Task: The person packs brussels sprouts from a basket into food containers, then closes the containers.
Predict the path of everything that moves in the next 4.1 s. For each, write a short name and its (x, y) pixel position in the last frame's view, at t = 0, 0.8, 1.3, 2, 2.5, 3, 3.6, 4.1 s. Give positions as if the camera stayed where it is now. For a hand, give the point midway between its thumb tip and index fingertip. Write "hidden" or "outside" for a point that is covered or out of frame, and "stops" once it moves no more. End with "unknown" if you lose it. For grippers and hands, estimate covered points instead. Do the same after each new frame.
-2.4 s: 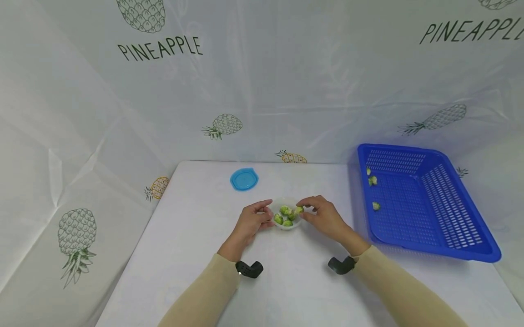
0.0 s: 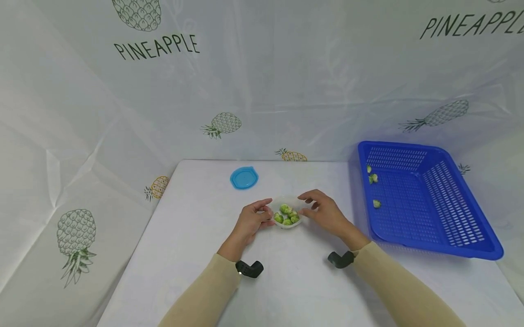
brussels sprout: (376, 203) (376, 203) (376, 203) (376, 203) (376, 203) (376, 204) (381, 197) (385, 187)
right hand: (302, 206) (336, 182) (378, 175) (389, 184) (383, 198) (378, 205) (383, 199) (388, 188)

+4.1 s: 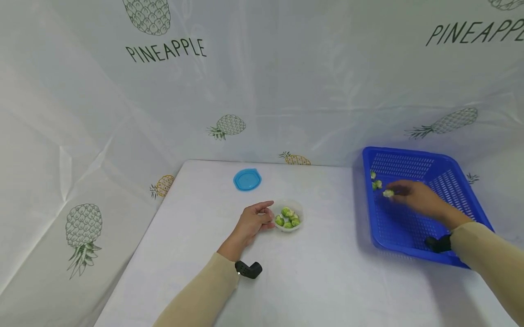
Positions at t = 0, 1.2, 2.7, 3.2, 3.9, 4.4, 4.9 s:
brussels sprout: (388, 193) (388, 182) (349, 180) (327, 186) (298, 204) (291, 208) (288, 210)
right hand: (392, 194) (394, 183) (355, 180) (332, 187) (300, 206) (293, 208) (290, 212)

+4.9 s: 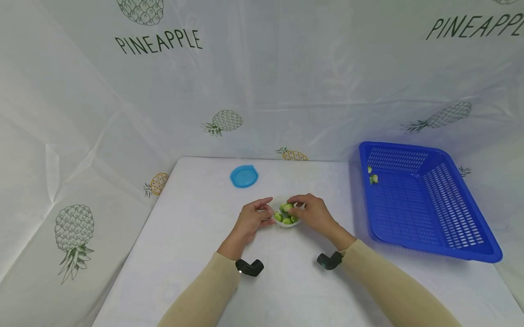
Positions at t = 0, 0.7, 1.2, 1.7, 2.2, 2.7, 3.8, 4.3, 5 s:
right hand: (289, 209) (290, 209) (289, 206) (295, 201) (314, 185) (362, 163) (385, 170) (381, 175) (385, 184)

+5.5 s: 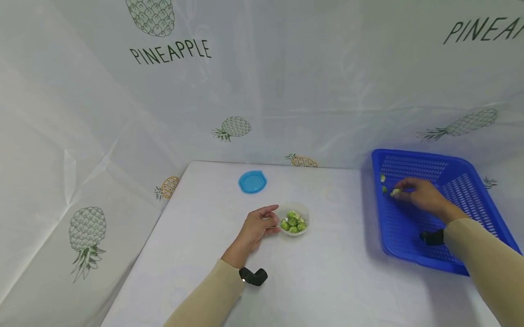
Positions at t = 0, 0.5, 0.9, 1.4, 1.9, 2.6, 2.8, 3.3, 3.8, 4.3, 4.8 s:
brussels sprout: (395, 193) (399, 185) (401, 181) (402, 177) (394, 179) (380, 180) (376, 181) (364, 184) (344, 189) (316, 198) (299, 205)
right hand: (400, 193) (404, 186) (408, 183) (409, 181) (404, 181) (387, 183) (383, 184) (371, 186) (351, 192) (321, 201) (302, 207)

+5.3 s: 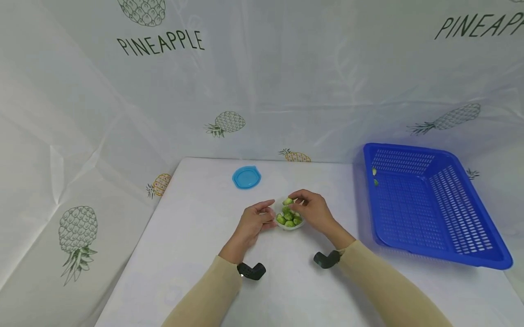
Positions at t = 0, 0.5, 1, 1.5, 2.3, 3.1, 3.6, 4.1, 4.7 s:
brussels sprout: (288, 201) (285, 204) (280, 211) stops
right hand: (290, 204) (287, 206) (287, 206) (288, 202) (303, 187) (379, 158) (398, 158) (399, 159) (385, 172)

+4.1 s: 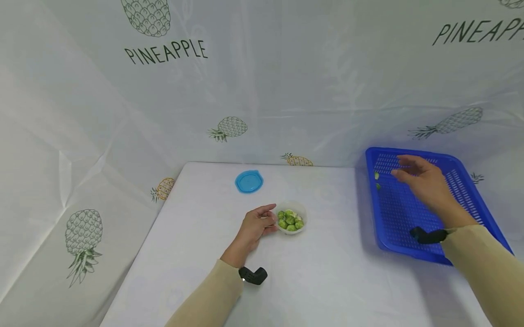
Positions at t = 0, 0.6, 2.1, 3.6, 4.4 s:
brussels sprout: (378, 186) (378, 186) (387, 191) (395, 180) (394, 177)
right hand: (401, 163) (387, 176) (389, 193) (400, 181) (401, 178)

